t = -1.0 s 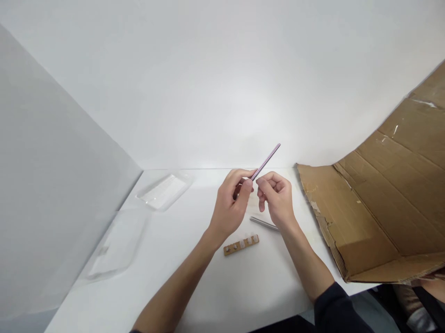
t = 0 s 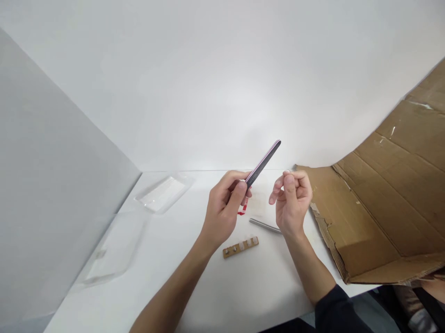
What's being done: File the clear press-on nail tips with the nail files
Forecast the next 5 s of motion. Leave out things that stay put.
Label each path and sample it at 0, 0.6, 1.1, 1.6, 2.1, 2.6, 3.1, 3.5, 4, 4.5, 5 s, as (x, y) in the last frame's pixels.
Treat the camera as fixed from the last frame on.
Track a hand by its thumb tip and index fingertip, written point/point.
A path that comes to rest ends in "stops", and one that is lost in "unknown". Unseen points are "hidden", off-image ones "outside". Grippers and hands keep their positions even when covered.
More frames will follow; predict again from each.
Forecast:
black nail file: (258, 171) (259, 171) (260, 170) (255, 173) (262, 174) (262, 175) (262, 175) (256, 175) (214, 205) (194, 230) (184, 241)
clear press-on nail tip: (286, 172) (263, 180) (264, 178) (253, 187) (259, 184) (261, 181) (262, 180) (278, 173) (263, 195) (274, 218) (270, 241)
left hand: (249, 180)/(255, 182) (245, 183)/(256, 183) (246, 188)/(257, 177) (244, 178)/(253, 179) (248, 187)/(258, 183) (248, 187)/(259, 182) (248, 187)/(260, 181) (245, 182)/(253, 182) (217, 220)/(213, 203) (198, 235)/(194, 224) (270, 241)/(268, 239)
right hand: (289, 175)/(285, 178) (267, 177)/(265, 186) (267, 176)/(266, 185) (255, 185)/(258, 195) (262, 181)/(264, 192) (265, 179)/(264, 189) (266, 178)/(265, 186) (281, 172)/(280, 180) (267, 196)/(263, 198) (274, 220)/(274, 218) (271, 246)/(267, 245)

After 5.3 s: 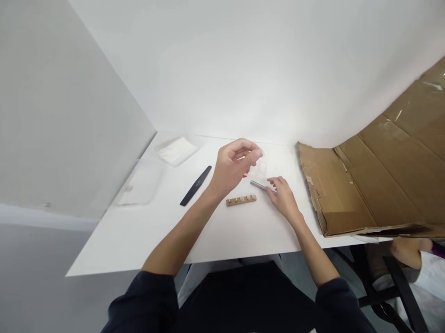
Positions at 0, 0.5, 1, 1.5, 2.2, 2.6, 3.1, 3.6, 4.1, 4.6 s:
grey nail buffer: (266, 189) (282, 164) (256, 141) (256, 140) (253, 145) (260, 142) (252, 143) (250, 138) (254, 135) (254, 134)
clear press-on nail tip: (262, 153) (245, 122) (240, 119) (239, 123) (235, 129) (241, 125) (239, 129) (240, 127) (243, 125) (244, 127)
left hand: (265, 150)/(257, 157) (245, 119)/(241, 124) (238, 117)/(239, 124) (243, 118)/(242, 136) (243, 123)/(234, 141) (243, 125)/(233, 141) (244, 126)/(236, 139) (244, 126)/(236, 139) (249, 126)/(239, 139) (249, 124)/(240, 141)
right hand: (267, 187)/(266, 183) (284, 157)/(276, 161) (257, 129)/(256, 115) (254, 143)/(249, 123) (254, 147)/(244, 126) (255, 144)/(248, 127) (254, 141)/(247, 126) (252, 142)/(245, 127) (255, 140)/(247, 124) (256, 140)/(249, 125)

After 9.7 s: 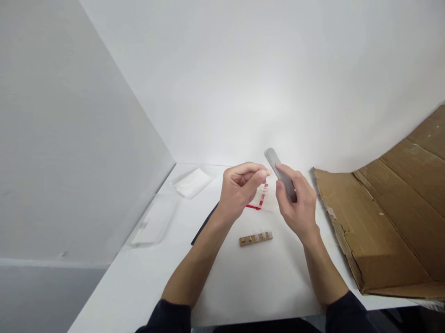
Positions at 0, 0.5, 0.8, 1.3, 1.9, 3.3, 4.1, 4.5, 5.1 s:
grey nail buffer: (281, 175) (282, 176) (274, 182) (280, 177) (271, 182) (280, 179) (279, 182) (282, 180) (293, 183)
clear press-on nail tip: (268, 173) (264, 166) (261, 165) (262, 165) (260, 166) (270, 169) (270, 171) (268, 175) (278, 186)
left hand: (269, 170)/(267, 179) (267, 164)/(263, 171) (266, 164)/(261, 175) (264, 162)/(263, 169) (267, 162)/(261, 177) (273, 167)/(269, 178) (272, 170)/(255, 188) (273, 173)/(254, 188) (279, 194)/(270, 202)
right hand: (282, 184)/(274, 168) (279, 184)/(276, 167) (273, 187)/(270, 170) (274, 185)/(272, 168) (270, 187)/(269, 172) (275, 187)/(280, 175) (275, 186)/(278, 175) (274, 189)/(278, 176) (280, 180)/(282, 191)

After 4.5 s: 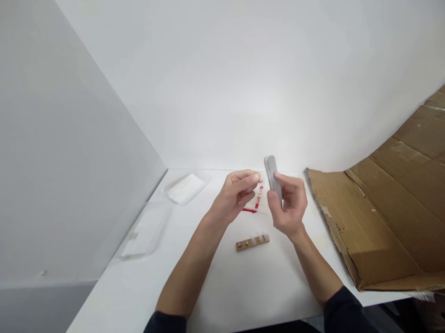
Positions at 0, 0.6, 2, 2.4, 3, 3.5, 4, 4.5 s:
grey nail buffer: (274, 182) (285, 184) (270, 184) (274, 173) (274, 176) (277, 176) (269, 177) (266, 182)
clear press-on nail tip: (260, 178) (271, 188) (260, 180) (261, 175) (258, 176) (260, 175) (256, 178) (254, 176)
left hand: (265, 176)/(247, 192) (272, 197)/(263, 205) (266, 180)/(258, 189) (260, 177)/(255, 189) (260, 177)/(253, 187) (260, 177)/(254, 188) (264, 176)/(254, 187) (260, 176)/(252, 184)
right hand: (267, 191)/(270, 178) (272, 182)/(275, 192) (269, 190)/(267, 172) (273, 184)/(270, 168) (273, 185)/(271, 170) (273, 184)/(271, 169) (271, 184)/(268, 170) (269, 187)/(264, 174)

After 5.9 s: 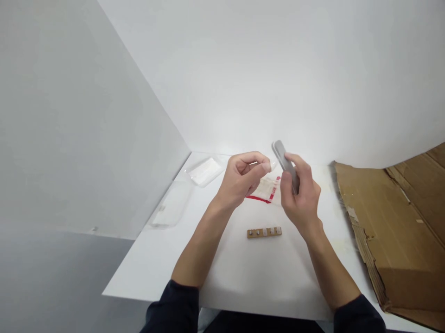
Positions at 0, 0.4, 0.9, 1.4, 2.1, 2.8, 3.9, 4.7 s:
grey nail buffer: (286, 166) (292, 167) (294, 166) (293, 164) (303, 177) (299, 180) (287, 168) (292, 167)
clear press-on nail tip: (273, 166) (274, 164) (274, 162) (274, 163) (284, 184) (285, 170) (280, 163) (278, 162)
left hand: (273, 164)/(266, 175) (272, 168)/(270, 175) (270, 166)/(268, 174) (272, 162)/(268, 173) (285, 183)/(277, 191) (286, 167)/(282, 174) (278, 164)/(276, 169) (277, 161)/(274, 169)
right hand: (288, 175)/(282, 159) (288, 175)/(284, 157) (290, 174)/(285, 156) (290, 175)/(285, 158) (288, 175)/(290, 189) (290, 162)/(285, 179) (288, 177)/(282, 155) (290, 177)/(285, 153)

